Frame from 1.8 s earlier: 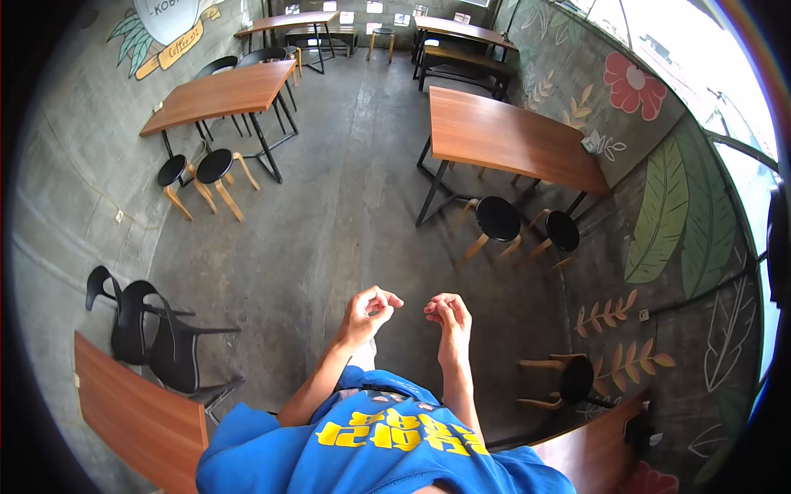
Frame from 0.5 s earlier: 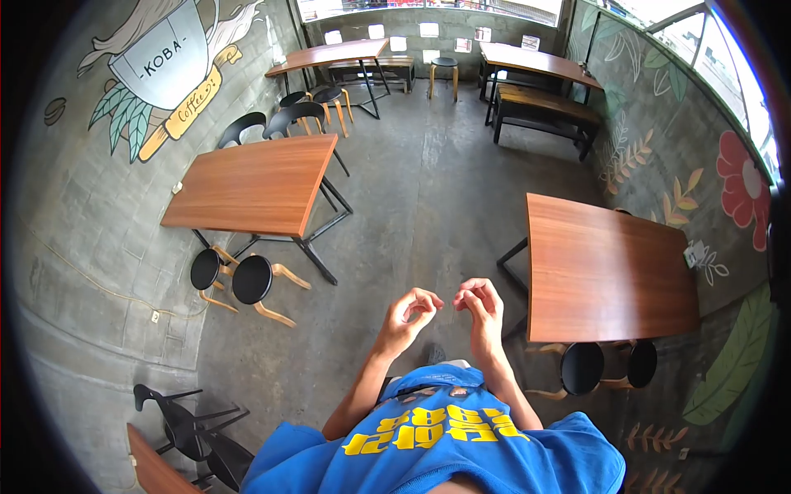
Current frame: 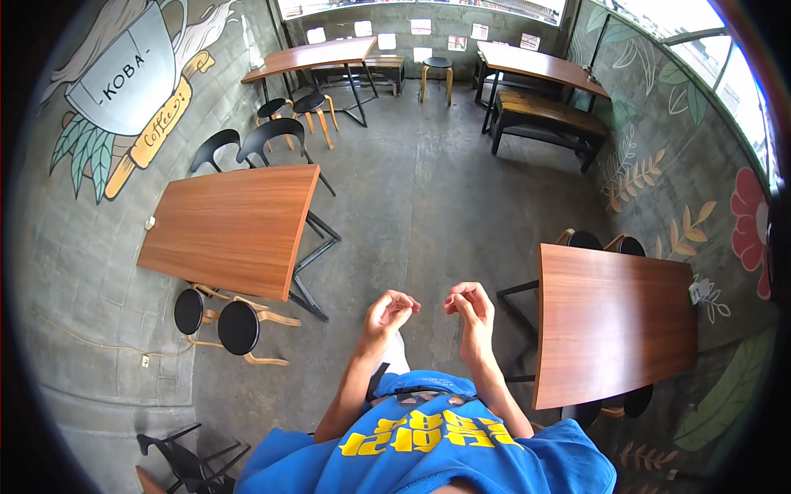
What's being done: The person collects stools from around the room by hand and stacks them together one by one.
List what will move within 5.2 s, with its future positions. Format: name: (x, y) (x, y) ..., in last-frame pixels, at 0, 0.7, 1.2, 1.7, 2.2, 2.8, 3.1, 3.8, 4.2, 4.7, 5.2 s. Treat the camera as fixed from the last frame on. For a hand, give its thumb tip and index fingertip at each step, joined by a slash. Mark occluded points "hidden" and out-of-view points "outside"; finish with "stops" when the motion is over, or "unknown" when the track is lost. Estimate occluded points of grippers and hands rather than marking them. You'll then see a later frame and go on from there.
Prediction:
left hand: (410, 310)/(409, 305) (340, 129)/(342, 128) (345, 88)/(342, 88) (358, 55)/(353, 56) (377, 39)/(375, 41) (383, 18)/(380, 20) (391, 18)/(388, 19) (408, 14)/(408, 15) (412, 19)/(413, 20) (413, 45)/(414, 46) (412, 61)/(412, 62)
right hand: (457, 294)/(454, 292) (367, 123)/(367, 123) (359, 80)/(359, 81) (391, 44)/(393, 43) (404, 42)/(406, 42) (402, 20)/(402, 22) (407, 20)/(408, 21) (425, 15)/(427, 16) (433, 21)/(434, 21) (430, 46)/(431, 46) (437, 55)/(440, 56)

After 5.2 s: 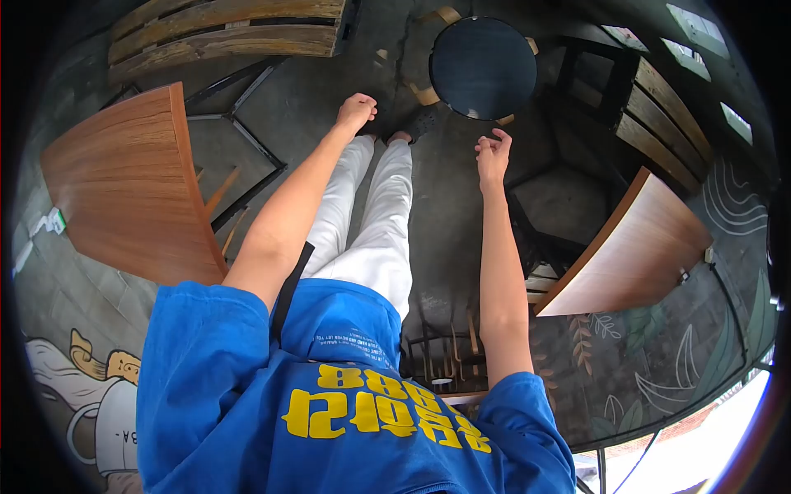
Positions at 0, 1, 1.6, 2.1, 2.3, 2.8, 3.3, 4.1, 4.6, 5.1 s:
round black stool with wooden legs: (482, 68) (485, 66) (486, 66) (487, 67) (487, 69) (474, 172) (472, 307) (405, 425) (361, 427) (342, 425)
left hand: (372, 101)/(376, 104) (480, 72)/(431, 44) (478, 74)/(429, 44) (478, 75)/(429, 44) (478, 76)/(430, 45) (460, 168)/(443, 131) (495, 286)/(499, 272) (441, 429)/(439, 423) (398, 432)/(394, 428) (377, 428)/(372, 425)
right hand: (483, 138)/(493, 131) (504, 73)/(533, 95) (503, 76)/(534, 96) (505, 76)/(535, 96) (515, 77)/(535, 97) (498, 205)/(500, 207) (458, 344)/(457, 335) (374, 435)/(382, 427) (326, 432)/(333, 424) (311, 430)/(315, 425)

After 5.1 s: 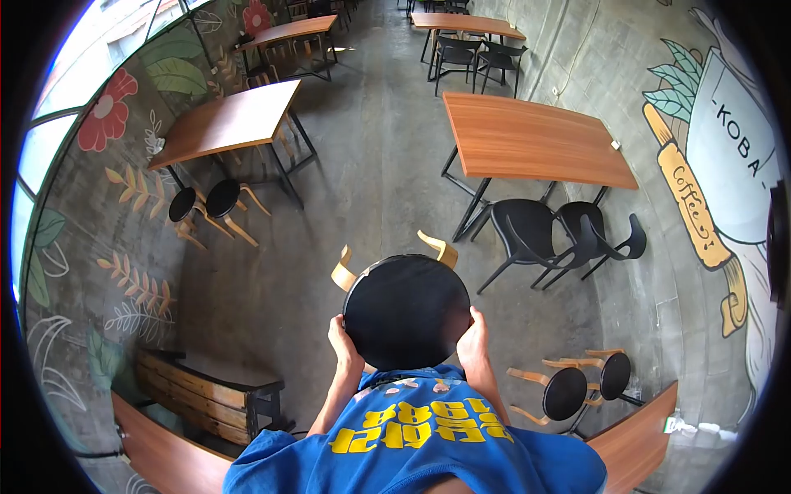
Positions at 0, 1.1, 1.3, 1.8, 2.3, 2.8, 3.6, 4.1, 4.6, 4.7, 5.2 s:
round black stool with wooden legs: (407, 312) (374, 151) (371, 129) (370, 95) (365, 72) (350, 47) (337, 37) (326, 36) (308, 35) (306, 37) (300, 49)
left hand: (336, 315)/(347, 317) (323, 146)/(329, 147) (324, 127)/(330, 128) (331, 92)/(336, 92) (331, 65)/(335, 66) (320, 43)/(324, 44) (315, 34)/(318, 35) (306, 33)/(308, 33) (291, 36)/(293, 35) (289, 38)/(291, 37) (287, 50)/(290, 51)
right hand: (474, 307)/(463, 304) (414, 127)/(406, 133) (406, 102)/(399, 108) (400, 74)/(394, 79) (391, 55)/(388, 61) (370, 32)/(366, 37) (353, 23)/(350, 27) (339, 24)/(337, 28) (317, 23)/(316, 25) (314, 23)/(313, 26) (303, 36)/(304, 39)

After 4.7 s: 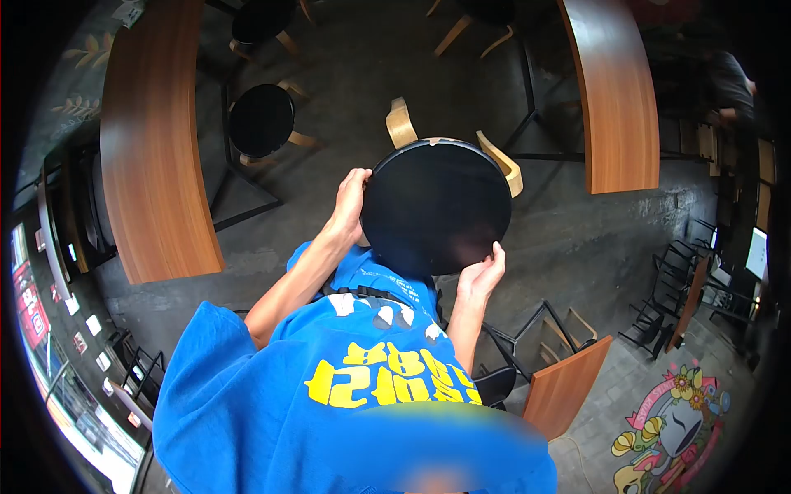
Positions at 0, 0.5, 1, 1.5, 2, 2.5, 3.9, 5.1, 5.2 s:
round black stool with wooden legs: (435, 207) (449, 151) (478, 114) (500, 92) stops
left hand: (368, 171)/(373, 178) (399, 128)/(406, 134) (450, 100)/(449, 101) (486, 72)/(479, 76) (481, 91)/(480, 92) (430, 147)/(434, 147) (235, 340)/(237, 327) (163, 411)/(162, 403) (156, 402)/(156, 394)
right hand: (498, 241)/(492, 231) (511, 153)/(505, 152) (524, 114)/(517, 115) (539, 99)/(533, 100) (520, 118)/(515, 116) (471, 120)/(459, 120) (237, 348)/(223, 345) (128, 354)/(132, 356) (124, 347)/(127, 350)

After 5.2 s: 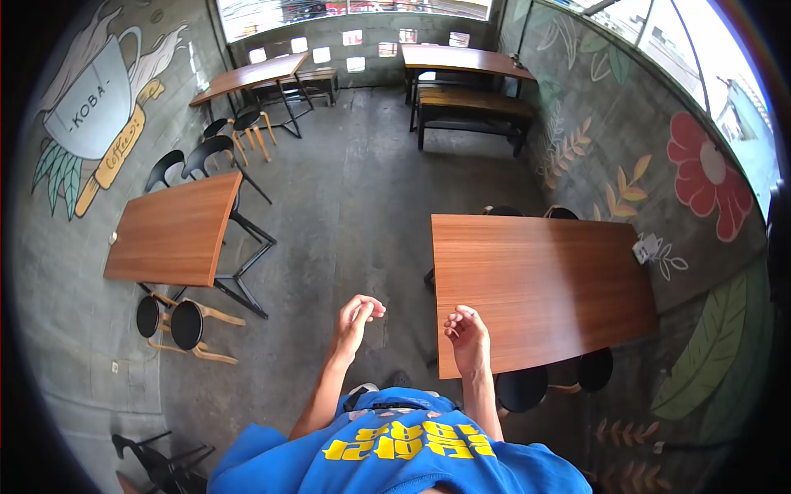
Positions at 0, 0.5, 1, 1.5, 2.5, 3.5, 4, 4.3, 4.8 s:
round black stool with wooden legs: (522, 388) (522, 388) (522, 388) (522, 388) (522, 388) (521, 380) (514, 397) (501, 430) (506, 442)
left hand: (371, 302)/(380, 307) (455, 299)/(450, 298) (460, 317)/(458, 316) (486, 353)/(487, 356) (558, 367)/(579, 357) (559, 362)/(577, 353) stops
right hand: (470, 312)/(461, 310) (521, 359)/(518, 352) (486, 396)/(487, 388) (505, 437)/(506, 428) (493, 449)/(492, 445) (531, 392)/(521, 396) (518, 406)/(512, 410) (502, 438)/(495, 443) (504, 458)/(502, 460)

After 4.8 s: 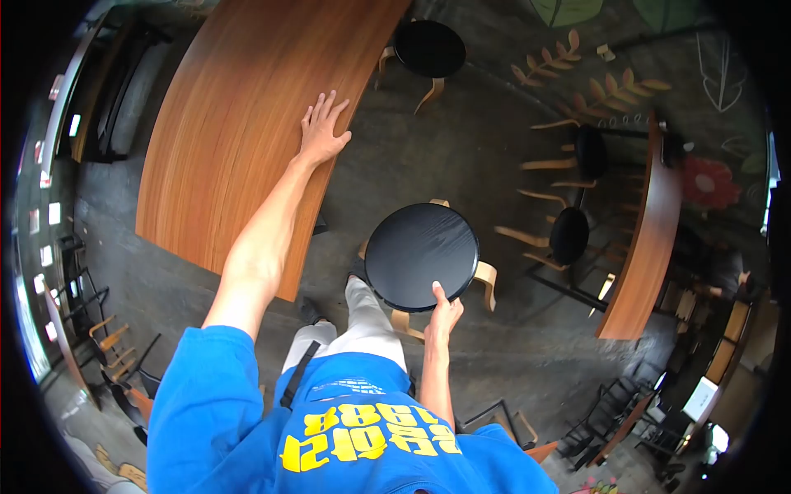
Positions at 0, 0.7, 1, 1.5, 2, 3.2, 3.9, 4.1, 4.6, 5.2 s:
round black stool with wooden legs: (421, 257) (305, 391) (195, 446) (171, 455) (129, 409) (63, 340) (48, 319) (40, 304) hidden hidden
left hand: (344, 130)/(342, 98) (235, 351)/(246, 345) (165, 413)/(173, 401) (174, 476)/(171, 456) (144, 446)/(146, 430) (73, 376)/(77, 367) (54, 352)/(56, 344) (45, 336)/(46, 330) unknown
right hand: (437, 284)/(442, 280) (334, 451)/(347, 427) outside outside/(183, 484) (116, 424)/(117, 415) (45, 334)/(49, 329) unknown

